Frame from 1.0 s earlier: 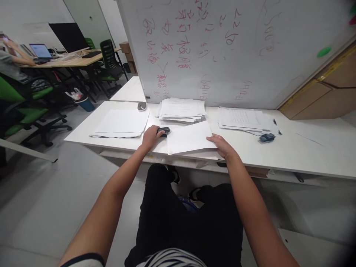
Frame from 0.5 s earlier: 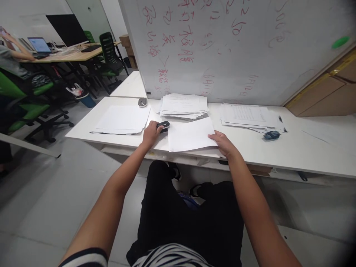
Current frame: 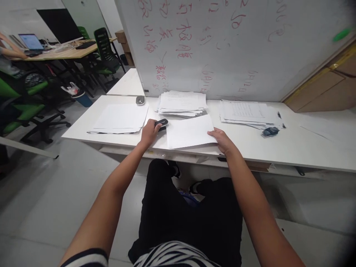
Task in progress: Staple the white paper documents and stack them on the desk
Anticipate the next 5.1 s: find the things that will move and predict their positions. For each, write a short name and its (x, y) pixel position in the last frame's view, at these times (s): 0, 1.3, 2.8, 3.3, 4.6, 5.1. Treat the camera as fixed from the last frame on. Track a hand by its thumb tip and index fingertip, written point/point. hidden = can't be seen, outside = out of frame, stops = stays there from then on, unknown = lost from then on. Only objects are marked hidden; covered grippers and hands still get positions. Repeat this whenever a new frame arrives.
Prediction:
black stapler: (160, 125) (163, 127) stops
white paper document: (191, 132) (187, 134) (191, 133) (200, 107) (181, 101) (181, 101)
left hand: (159, 124)/(157, 124) (164, 121)/(161, 128) (168, 117)/(165, 121) (170, 118)/(167, 123) stops
right hand: (206, 132)/(204, 130) (202, 136)/(199, 133) (209, 132)/(212, 133) (212, 107)/(213, 105) (227, 118)/(235, 114) (233, 116)/(235, 115)

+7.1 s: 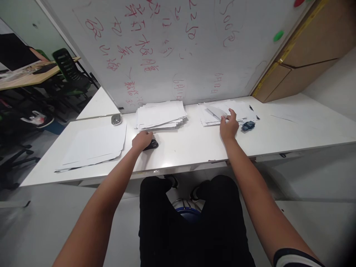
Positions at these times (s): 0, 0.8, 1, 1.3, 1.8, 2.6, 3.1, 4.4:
white paper document with text: (219, 113) (183, 150) (183, 161) (175, 174) (182, 187) (178, 168) (178, 146) (194, 168)
left hand: (151, 133)/(151, 139) (148, 134)/(150, 136) (167, 161)/(173, 164) (160, 184)/(169, 176) (162, 191)/(168, 192) (164, 159)/(165, 155) (160, 150)/(161, 147) (152, 150)/(147, 139)
right hand: (223, 118)/(228, 110) (202, 157)/(196, 157) (197, 165)/(193, 167) (174, 192)/(173, 193) (207, 183)/(204, 177) (191, 156)/(192, 151) (197, 149)/(200, 142) (213, 176)/(213, 173)

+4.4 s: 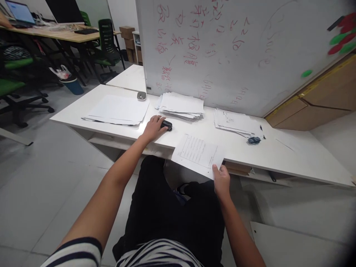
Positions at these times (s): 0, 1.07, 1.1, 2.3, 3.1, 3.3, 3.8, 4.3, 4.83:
white paper document with text: (198, 155) (178, 145) (180, 146) (180, 144) (196, 107) (199, 98) (181, 103) stops
left hand: (168, 128)/(166, 118) (166, 127)/(165, 123) (165, 124)/(164, 122) (184, 123)/(179, 127) (167, 131)/(161, 126) (167, 133)/(160, 127) (168, 131)/(160, 127) (167, 127)/(161, 123) (168, 126)/(161, 123)
right hand: (214, 164)/(213, 164) (193, 149)/(193, 147) (193, 149)/(193, 147) (185, 152)/(182, 155) unknown

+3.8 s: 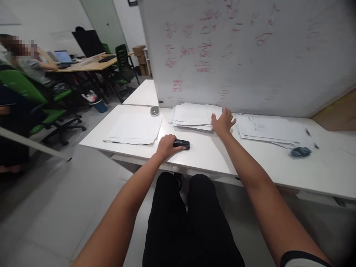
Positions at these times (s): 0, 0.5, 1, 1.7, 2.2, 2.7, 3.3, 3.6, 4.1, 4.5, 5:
white paper document with table: (264, 128) (264, 128) (264, 128) (264, 128) (264, 128) (264, 128) (260, 125) (257, 120) (216, 162) (234, 192) (207, 147)
left hand: (184, 148)/(176, 143) (183, 143)/(177, 139) (184, 142)/(176, 139) (184, 142)/(176, 140) (183, 142)/(176, 140) (183, 142)/(176, 139) (183, 142)/(176, 139) (183, 142)/(176, 139) (205, 164)/(208, 156) (213, 202)/(216, 199) (195, 151)/(194, 144)
right hand: (215, 115)/(222, 109) (260, 132)/(256, 128) (251, 139)/(247, 133) (252, 135)/(246, 134) (250, 138)/(247, 131) (246, 138)/(250, 130) (254, 135)/(253, 130) (262, 132)/(263, 127) (224, 180)/(217, 164) (232, 195)/(275, 174) (226, 157)/(224, 154)

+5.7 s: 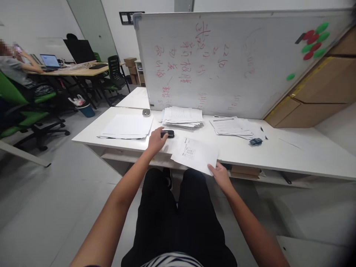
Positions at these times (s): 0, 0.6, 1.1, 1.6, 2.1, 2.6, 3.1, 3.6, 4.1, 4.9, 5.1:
black stapler: (165, 134) (168, 136) (169, 137) (169, 137) (169, 137) (169, 137) (172, 139) stops
white paper document with table: (195, 154) (193, 152) (190, 153) (186, 152) (191, 150) (185, 150) stops
left hand: (168, 135)/(165, 129) (166, 137)/(166, 132) (167, 138)/(168, 132) (167, 138)/(167, 134) (166, 137)/(167, 134) (165, 130)/(165, 132) (173, 133)/(173, 134) (175, 135)/(173, 135) (175, 134)/(173, 135) (177, 129)/(173, 135) (177, 129)/(173, 135)
right hand: (207, 164)/(208, 162) (206, 161)/(205, 159) (202, 161)/(202, 159) (199, 156)/(198, 155) (205, 153)/(205, 153) (206, 148)/(201, 151) (216, 158)/(216, 155) (212, 159)/(213, 154) (207, 161)/(212, 156) (205, 163)/(207, 153) (203, 164)/(201, 154)

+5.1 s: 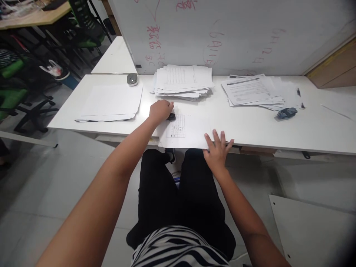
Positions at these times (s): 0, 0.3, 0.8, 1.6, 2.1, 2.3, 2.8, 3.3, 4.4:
white paper document with table: (186, 131) (186, 131) (186, 131) (191, 130) (250, 54) (189, 77) (180, 78) (183, 79) (183, 79)
left hand: (174, 102)/(168, 112) (173, 103)/(169, 112) (172, 107)/(168, 112) (164, 117)/(161, 117) (166, 117)/(160, 117) (166, 116)/(160, 116) stops
right hand: (208, 147)/(206, 135) (208, 146)/(204, 136) (206, 145)/(203, 136) (215, 140)/(212, 135) (220, 70)/(221, 65) (205, 68)/(207, 69) (195, 64)/(202, 59) (232, 96)/(247, 85) (253, 97)/(267, 86)

